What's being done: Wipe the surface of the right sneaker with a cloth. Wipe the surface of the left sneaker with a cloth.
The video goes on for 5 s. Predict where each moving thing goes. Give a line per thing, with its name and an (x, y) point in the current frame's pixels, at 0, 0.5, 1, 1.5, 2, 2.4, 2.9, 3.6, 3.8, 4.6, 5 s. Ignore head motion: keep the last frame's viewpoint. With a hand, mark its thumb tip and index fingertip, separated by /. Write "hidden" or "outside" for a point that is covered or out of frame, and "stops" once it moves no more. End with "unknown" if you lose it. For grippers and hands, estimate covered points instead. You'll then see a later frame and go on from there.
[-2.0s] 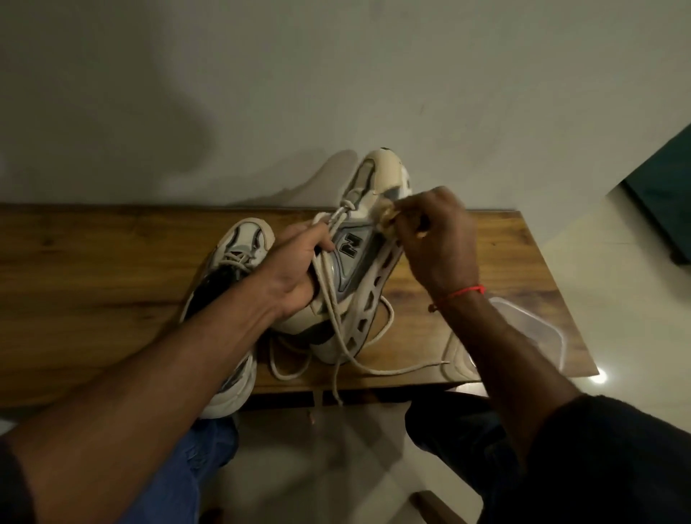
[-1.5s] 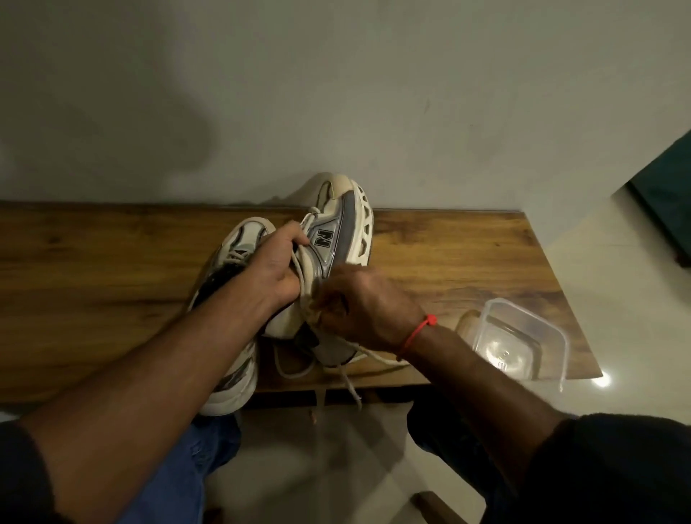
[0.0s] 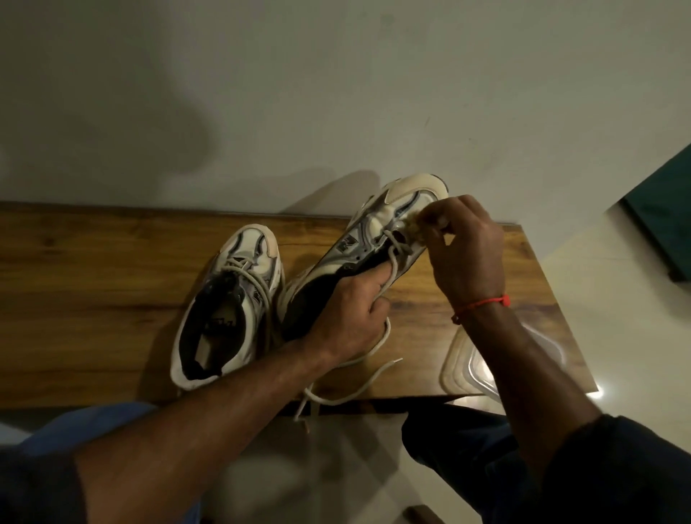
white and grey sneaker: (356, 251) (364, 270) (373, 280) (378, 303) (361, 302) (400, 281) (407, 292) stops
white and grey sneaker: (227, 307) (227, 307) (227, 307) (227, 307) (227, 307) (227, 307) (240, 324) (287, 272) (273, 264) (253, 180) (230, 220)
small beige cloth: (413, 225) (443, 231) (464, 248) hidden hidden hidden hidden hidden hidden (340, 287) (305, 251)
left hand: (379, 290)/(402, 263) (385, 307)/(408, 292) (382, 315)/(415, 287) (370, 260)/(386, 253) (296, 258)/(297, 274) (370, 275)/(353, 278) (271, 306)/(251, 322) (287, 265)/(282, 288) (277, 258)/(277, 262) (247, 214)/(246, 222) (258, 227)/(252, 245)
right hand: (426, 223)/(424, 216) (452, 225)/(447, 220) (471, 238)/(466, 230) (435, 231)/(421, 235) (355, 319)/(330, 303) (433, 248)/(412, 228) (357, 262)/(340, 237) (308, 298)/(300, 288) (312, 294)/(302, 292) (336, 290)/(329, 284) (348, 234)/(349, 262)

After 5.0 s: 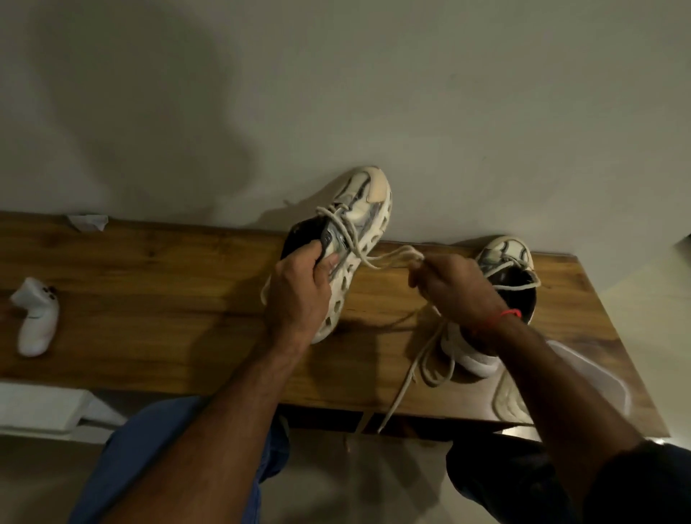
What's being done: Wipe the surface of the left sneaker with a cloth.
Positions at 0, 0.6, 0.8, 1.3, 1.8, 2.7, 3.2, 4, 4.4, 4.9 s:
white and grey sneaker: (339, 244) (367, 294) (360, 294) (398, 292) (390, 277) (358, 297) (351, 294) (346, 292) (350, 304) (343, 302)
small beige cloth: (371, 272) (321, 210) (396, 255) (400, 274) (379, 296) (335, 339) hidden hidden (379, 298) (353, 327)
left hand: (334, 248)/(327, 264) (366, 279)/(363, 289) (363, 266)/(367, 266) (364, 261)/(383, 263) (352, 256)/(367, 252) (343, 254)/(358, 267) (316, 248)/(329, 262) (311, 241)/(324, 253) (320, 245)/(334, 255) (315, 245)/(328, 254)
right hand: (412, 258)/(412, 283) (327, 191)/(320, 185) (413, 253)/(401, 238) (412, 271)/(407, 258) (334, 351)/(325, 341) (350, 333)/(337, 322) (342, 340)/(326, 323) (340, 330)/(336, 328) (380, 292)/(370, 270) (356, 329)/(349, 314)

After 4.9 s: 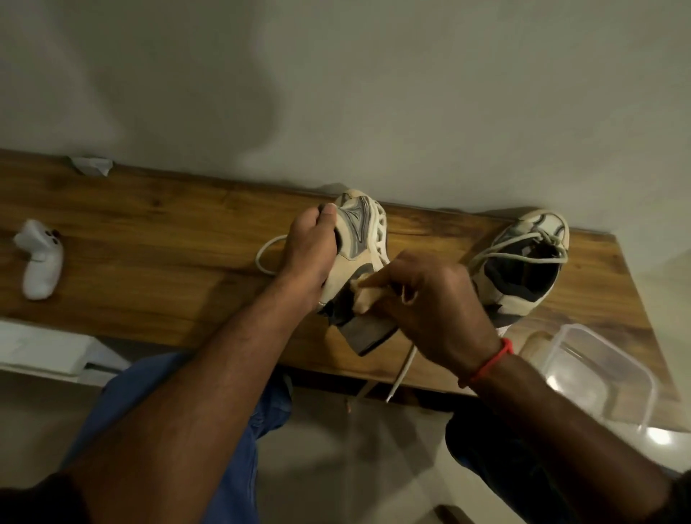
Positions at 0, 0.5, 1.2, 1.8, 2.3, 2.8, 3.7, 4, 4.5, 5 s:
white and grey sneaker: (356, 266) (370, 277) (354, 262) (370, 278) (367, 271) (391, 297) (402, 262) (389, 275) (400, 278) (386, 281)
small beige cloth: (365, 295) (403, 259) (353, 279) (409, 262) (362, 273) (424, 233) (367, 276) (466, 211) (462, 214) (438, 234)
left hand: (329, 202)/(343, 213) (340, 206)/(356, 219) (319, 203)/(335, 213) (333, 209)/(349, 223) (337, 202)/(355, 213) (389, 224)/(401, 243) (363, 217)/(370, 237) (363, 219)/(370, 237) (375, 223)/(381, 239) (406, 228)/(390, 232)
right hand: (368, 298)/(362, 281) (408, 258)/(406, 245) (361, 288)/(353, 266) (413, 250)/(411, 250) (374, 281)/(366, 252) (427, 247)/(426, 236) (382, 283)/(372, 268) (479, 217)/(482, 207) (476, 217)/(473, 205) (444, 234)/(452, 232)

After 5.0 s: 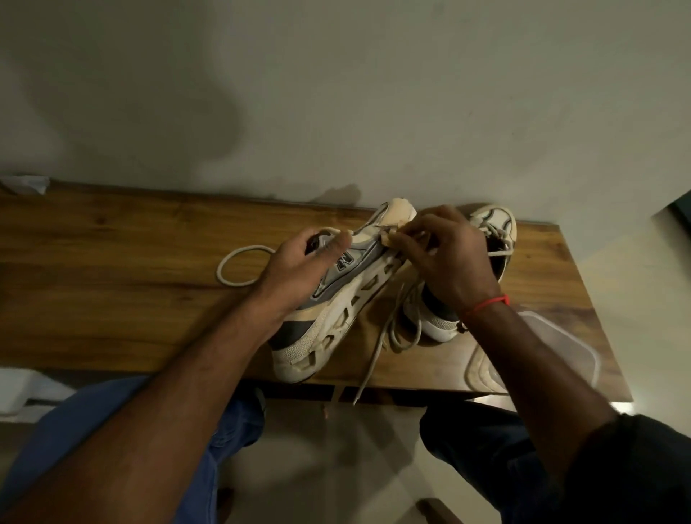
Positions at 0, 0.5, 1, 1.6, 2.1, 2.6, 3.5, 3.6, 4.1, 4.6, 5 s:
white and grey sneaker: (340, 285) (340, 286) (350, 285) (351, 288) (340, 275) (335, 284) (353, 300) (347, 299) stops
small beige cloth: (389, 236) (373, 249) (399, 226) (400, 214) (314, 292) (380, 221) (399, 224) (391, 226) (399, 216) (400, 229) (382, 240)
left hand: (354, 232)/(342, 237) (347, 252)/(334, 246) (356, 240)/(339, 248) (356, 235)/(346, 248) (324, 227)/(323, 239) (317, 223)/(318, 233) (354, 227)/(346, 229) (347, 236)/(349, 245) (336, 229)/(339, 244) (352, 244)/(348, 258) (358, 252)/(342, 265)
right hand: (393, 236)/(401, 233) (381, 249)/(379, 238) (406, 229)/(405, 220) (408, 219)/(410, 208) (314, 296)/(309, 287) (390, 228)/(387, 210) (407, 228)/(405, 222) (400, 233)/(397, 226) (403, 223)/(404, 219) (404, 229)/(405, 223) (394, 240)/(387, 228)

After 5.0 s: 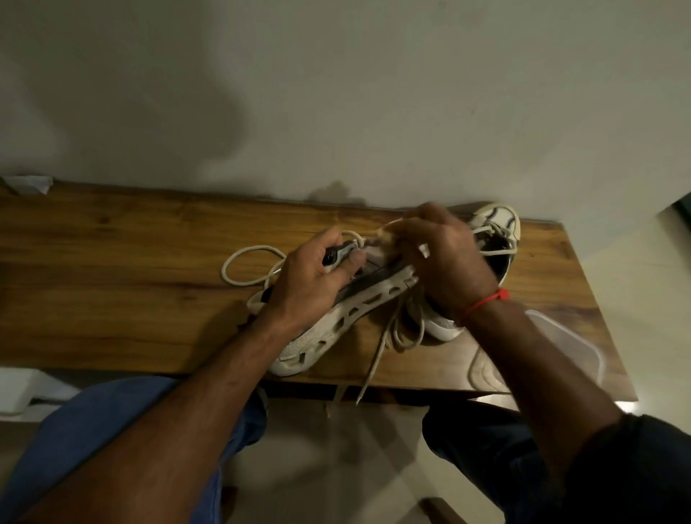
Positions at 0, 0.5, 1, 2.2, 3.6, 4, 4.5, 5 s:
white and grey sneaker: (345, 296) (337, 277) (351, 283) (330, 295) (324, 268) (321, 279) (320, 271) (325, 274)
small beige cloth: (385, 240) (369, 243) (426, 214) (393, 240) (299, 308) (325, 269) (322, 276) (319, 283)
left hand: (362, 252)/(346, 265) (335, 230)/(316, 242) (357, 249)/(333, 257) (340, 247)/(320, 257) (320, 221)/(333, 236) (313, 214)/(330, 244) (316, 223)/(330, 251) (315, 216)/(338, 235)
right hand: (398, 240)/(390, 227) (381, 251)/(369, 243) (429, 210)/(435, 200) (398, 234)/(394, 216) (315, 314)/(305, 304) (335, 279)/(326, 268) (319, 326)/(309, 322) (328, 288)/(324, 277)

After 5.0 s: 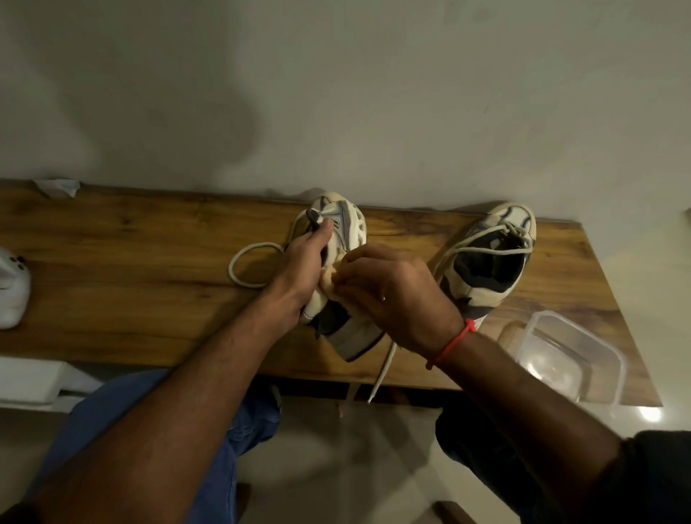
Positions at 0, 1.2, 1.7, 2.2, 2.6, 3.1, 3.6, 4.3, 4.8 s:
white and grey sneaker: (337, 272) (383, 254) (366, 232) (341, 203) (365, 231) (362, 218) (360, 221) (332, 217) (346, 227)
small beige cloth: (330, 280) (442, 185) (400, 175) (351, 283) (379, 176) (373, 202) (367, 214) (370, 203) (372, 195)
left hand: (327, 214)/(350, 233) (362, 194)/(384, 224) (368, 202)/(377, 187) (307, 171)/(316, 163) (353, 202)/(362, 181) (347, 191)/(356, 175) (344, 193)/(349, 176) (302, 177)/(308, 167) (326, 187)/(335, 177)
right hand: (340, 285)/(336, 275) (461, 192)/(462, 160) (406, 188)/(404, 170) (361, 277)/(350, 266) (389, 181)/(397, 168) (382, 211)/(381, 196) (375, 223)/(383, 215) (351, 334)/(349, 332) (369, 210)/(377, 182)

